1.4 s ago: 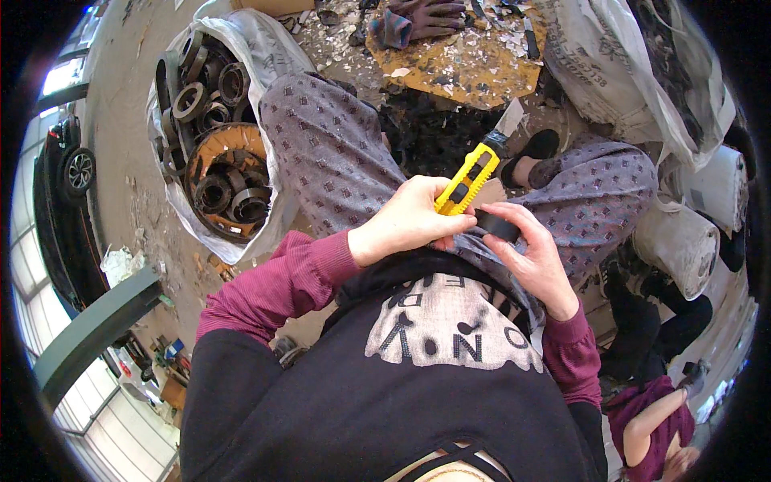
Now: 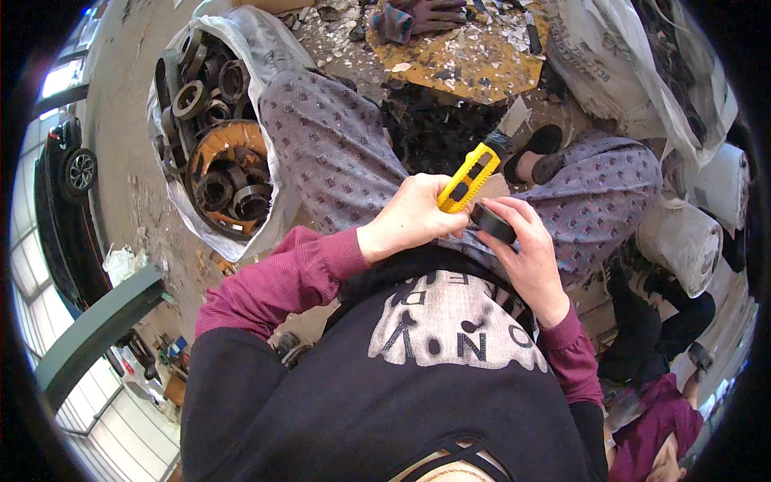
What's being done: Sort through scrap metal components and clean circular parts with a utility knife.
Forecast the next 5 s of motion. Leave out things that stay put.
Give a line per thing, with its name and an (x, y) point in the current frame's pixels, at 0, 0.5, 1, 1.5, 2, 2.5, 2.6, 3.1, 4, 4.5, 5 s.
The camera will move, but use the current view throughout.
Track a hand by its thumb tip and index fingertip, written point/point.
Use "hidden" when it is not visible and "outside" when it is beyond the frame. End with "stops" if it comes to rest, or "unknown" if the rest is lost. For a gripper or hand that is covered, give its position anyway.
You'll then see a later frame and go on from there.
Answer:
yellow utility knife: (467, 181) (468, 185) (461, 174) (455, 171) (465, 167) (468, 153) (481, 158) (496, 195) (487, 194) (477, 188) (488, 203)
roll of black tape: (493, 223) (493, 226) (494, 228) (492, 224) (494, 219) (494, 182) (503, 185) (528, 217) (519, 214) (521, 219) (525, 203)
left hand: (468, 217)/(468, 211) (470, 222)/(469, 216) (462, 219)/(460, 213) (469, 211)/(461, 210) (476, 220)/(472, 212) (489, 206)/(484, 199) (496, 207)/(494, 203) (491, 221)/(496, 215) (484, 221)/(483, 219) (469, 206)/(479, 210) (477, 226)/(479, 235)

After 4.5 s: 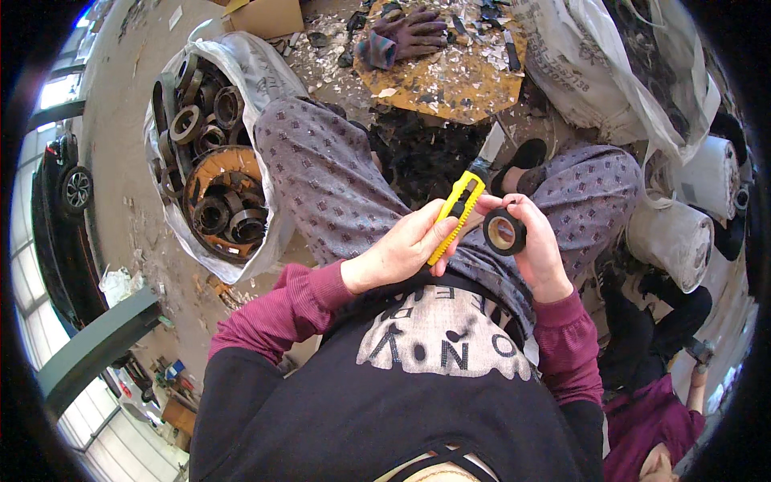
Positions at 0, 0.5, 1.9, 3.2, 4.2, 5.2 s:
yellow utility knife: (459, 205) (471, 218) (441, 194) (444, 198) (441, 195) (476, 243)
roll of black tape: (504, 231) (506, 216) (466, 211) (461, 217) (471, 205) (469, 207)
left hand: (452, 221)/(462, 226) (461, 241)/(463, 248) (440, 202)/(446, 204) (447, 211)/(452, 211) (437, 192)/(432, 196) (476, 243)/(471, 250)
right hand: (515, 205)/(499, 202) (505, 181)/(501, 181) (463, 216)/(467, 196) (454, 221)/(448, 201) (473, 217)/(479, 195) (470, 208)/(446, 213)

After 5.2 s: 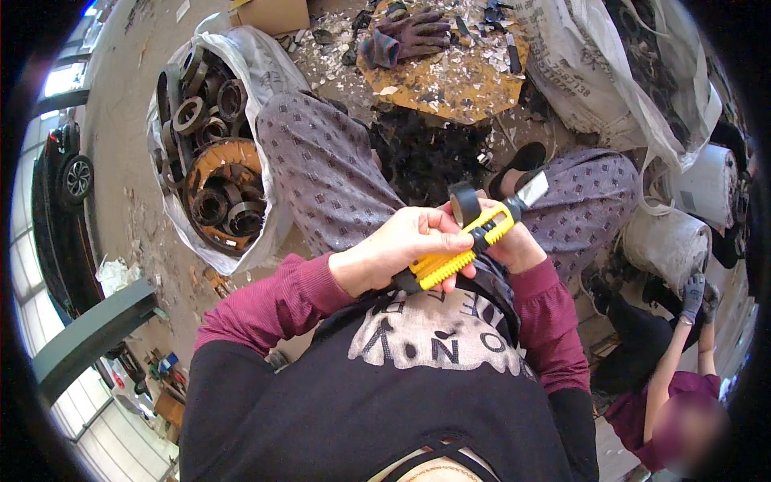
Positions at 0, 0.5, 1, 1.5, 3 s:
yellow utility knife: (470, 239) (475, 255) (473, 203) (434, 190) (456, 160)
roll of black tape: (465, 205) (466, 204) (457, 163) (422, 158) (422, 137)
left hand: (469, 238)/(465, 246) (469, 253)/(475, 262) (465, 223)/(462, 211) (439, 183)/(438, 178) (459, 185)/(465, 158)
right hand: (466, 205)/(442, 210) (462, 189)/(434, 198) (490, 144)/(500, 116) (423, 166)/(437, 150) (480, 147)/(484, 116)

